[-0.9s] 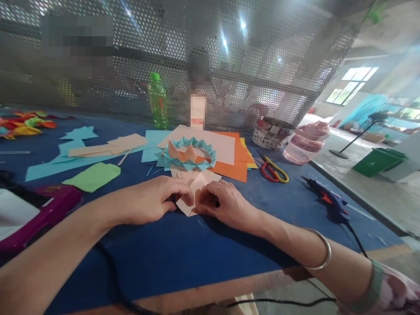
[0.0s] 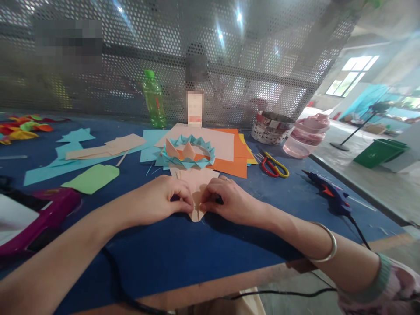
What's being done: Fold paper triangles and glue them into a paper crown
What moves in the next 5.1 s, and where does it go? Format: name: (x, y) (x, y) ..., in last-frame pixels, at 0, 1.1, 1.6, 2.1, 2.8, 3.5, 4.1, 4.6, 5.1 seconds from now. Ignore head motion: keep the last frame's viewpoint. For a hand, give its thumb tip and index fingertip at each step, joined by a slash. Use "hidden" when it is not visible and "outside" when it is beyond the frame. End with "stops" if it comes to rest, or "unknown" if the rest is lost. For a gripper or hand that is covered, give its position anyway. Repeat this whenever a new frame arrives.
left hand: (194, 207)/(193, 217) (195, 205)/(192, 209) (194, 205)/(190, 209) (191, 203)/(190, 208) (194, 206)/(194, 214) (197, 211)/(192, 214) (196, 211)/(192, 214) (201, 212)/(192, 211) (199, 214)/(193, 212)

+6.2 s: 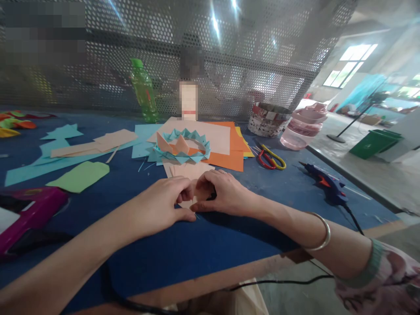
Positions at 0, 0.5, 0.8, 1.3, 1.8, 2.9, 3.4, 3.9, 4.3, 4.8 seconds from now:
small folded peach paper: (189, 200) (191, 201) (192, 198) (192, 200) (191, 198) (193, 195) (196, 191) (192, 179) (193, 179) (190, 185)
left hand: (193, 215)/(189, 202) (195, 195)/(190, 197) (193, 197)/(190, 197) (193, 196)/(187, 196) (195, 186)/(183, 190) (195, 185)/(182, 190) (198, 187)/(193, 170) (187, 171)/(181, 170) (196, 178)/(191, 174) (182, 191)/(184, 179)
right hand: (192, 208)/(201, 190) (189, 212)/(199, 190) (187, 211)/(199, 190) (188, 216)/(199, 188) (187, 216)/(200, 189) (213, 183)/(202, 179) (209, 178)/(202, 173) (209, 171)/(205, 167) (198, 193)/(194, 185) (199, 197)/(199, 197)

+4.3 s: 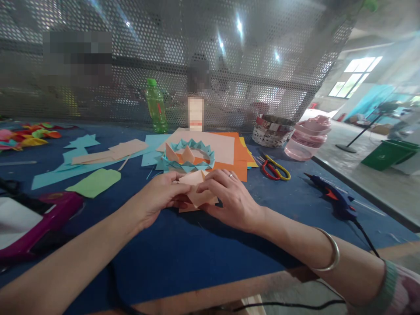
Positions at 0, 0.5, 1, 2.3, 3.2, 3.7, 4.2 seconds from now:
small folded peach paper: (198, 188) (195, 193) (194, 197) (192, 197) (195, 195) stops
left hand: (201, 187)/(196, 183) (187, 199)/(189, 187) (188, 202)/(184, 196) (182, 215)/(189, 224) (190, 217)/(191, 221) (189, 219)/(174, 229) (183, 206)/(183, 214)
right hand: (203, 201)/(199, 193) (204, 206)/(204, 206) (200, 200)/(206, 203) (198, 201)/(202, 201) (199, 201)/(205, 187) stops

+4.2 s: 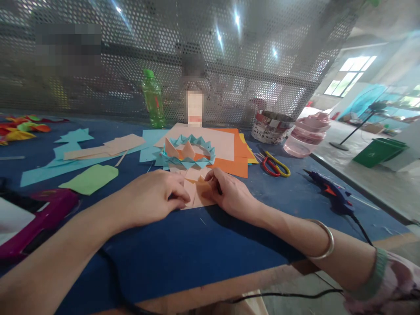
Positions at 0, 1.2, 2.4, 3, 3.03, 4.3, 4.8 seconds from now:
left hand: (184, 203)/(185, 211) (190, 199)/(190, 205) (188, 211)/(196, 215) (188, 212)/(199, 217) (188, 212)/(198, 217) (176, 205)/(190, 206) (175, 213)/(188, 209)
right hand: (210, 193)/(208, 182) (202, 199)/(198, 200) (199, 200)/(200, 199) (199, 200)/(201, 199) (199, 200)/(201, 199) (211, 195)/(203, 193) (215, 193)/(203, 193)

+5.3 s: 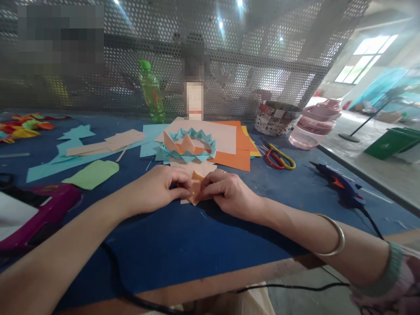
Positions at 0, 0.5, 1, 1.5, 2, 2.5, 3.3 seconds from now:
left hand: (194, 192)/(190, 198) (194, 193)/(191, 197) (194, 194)/(193, 197) (194, 193)/(193, 195) (191, 192)/(189, 194) (189, 190)/(185, 194) (183, 185)/(164, 189)
right hand: (214, 193)/(196, 205) (213, 200)/(200, 214) (214, 201)/(200, 215) (213, 200)/(194, 210) stops

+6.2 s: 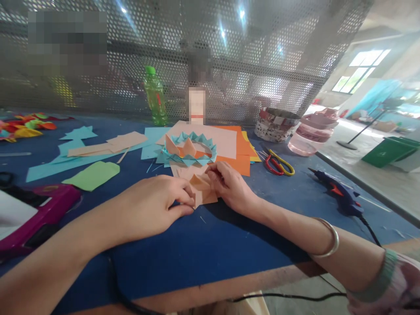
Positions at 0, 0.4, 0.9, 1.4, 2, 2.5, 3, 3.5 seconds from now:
small folded peach paper: (200, 189) (194, 190) (194, 190) (196, 177) (197, 192) (200, 189) stops
left hand: (193, 207)/(196, 210) (184, 177)/(184, 177) (193, 181)/(188, 180) (189, 178)/(191, 176) (194, 197)/(192, 208) (198, 190)/(191, 199) (195, 191)/(185, 201) (196, 191)/(183, 200)
right hand: (209, 174)/(207, 176) (207, 178)/(202, 180) (207, 186)/(197, 185) (206, 188)/(204, 181) (204, 199)/(205, 199) (211, 194)/(210, 197) (210, 192)/(213, 195) (209, 184)/(217, 194)

